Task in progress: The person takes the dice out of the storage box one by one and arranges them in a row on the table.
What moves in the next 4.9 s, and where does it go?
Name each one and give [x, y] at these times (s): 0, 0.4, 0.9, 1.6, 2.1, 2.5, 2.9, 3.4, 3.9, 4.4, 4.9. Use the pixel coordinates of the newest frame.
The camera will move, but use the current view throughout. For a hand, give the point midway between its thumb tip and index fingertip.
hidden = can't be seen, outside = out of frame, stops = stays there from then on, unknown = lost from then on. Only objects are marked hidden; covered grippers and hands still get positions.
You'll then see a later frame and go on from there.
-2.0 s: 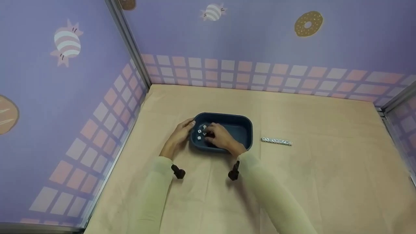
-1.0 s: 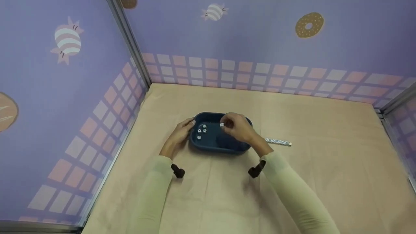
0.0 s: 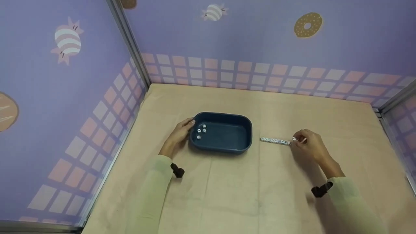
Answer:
small white die: [198, 137] [198, 137] [198, 137] [198, 137] [198, 137] [198, 137] [198, 137] [199, 137] [202, 135] [239, 123] [284, 129]
right hand: [291, 137] [290, 141] [288, 141] [273, 132] [229, 127] [205, 128] [198, 132] [197, 135] [201, 133] [236, 123] [281, 127]

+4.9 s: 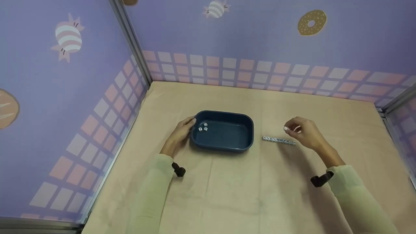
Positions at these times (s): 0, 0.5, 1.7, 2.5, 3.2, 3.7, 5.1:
small white die: [286, 128] [301, 141] [297, 143] stops
small white die: [205, 129] [205, 129] [205, 129] [205, 129] [205, 129] [205, 129] [223, 130]
right hand: [283, 127] [298, 140] [293, 141] [264, 126] [210, 118] [202, 128] [220, 127]

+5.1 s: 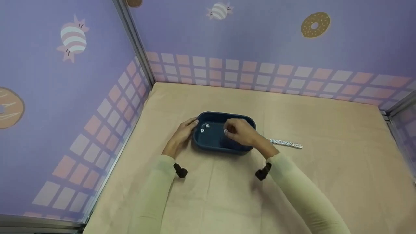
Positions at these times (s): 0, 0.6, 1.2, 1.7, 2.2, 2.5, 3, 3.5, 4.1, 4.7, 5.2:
small white die: [226, 131] [290, 131] [307, 145] [304, 146] stops
right hand: [222, 129] [286, 130] [304, 144] [300, 144] [300, 144] [300, 145] [299, 145] [298, 142] [244, 128] [208, 122] [204, 125]

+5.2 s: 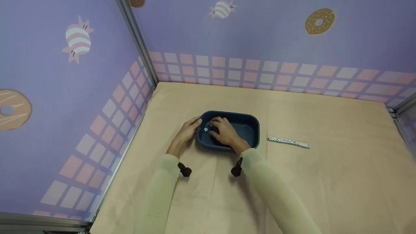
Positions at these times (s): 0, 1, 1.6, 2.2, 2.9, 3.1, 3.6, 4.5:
small white die: [214, 126] [220, 128] [276, 123] [314, 141] [312, 146] stops
right hand: [208, 124] [218, 126] [273, 121] [311, 139] [308, 144] [307, 144] [307, 144] [248, 123]

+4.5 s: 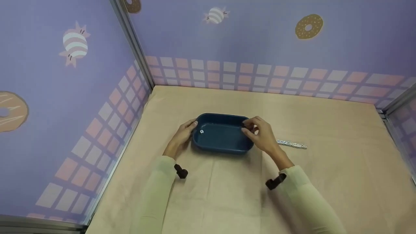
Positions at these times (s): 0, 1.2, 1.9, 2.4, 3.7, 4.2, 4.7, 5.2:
small white die: [202, 131] [202, 131] [206, 134] [220, 127] [310, 143] [309, 146] stops
right hand: [243, 124] [198, 129] [203, 131] [217, 124] [306, 141] [305, 144] stops

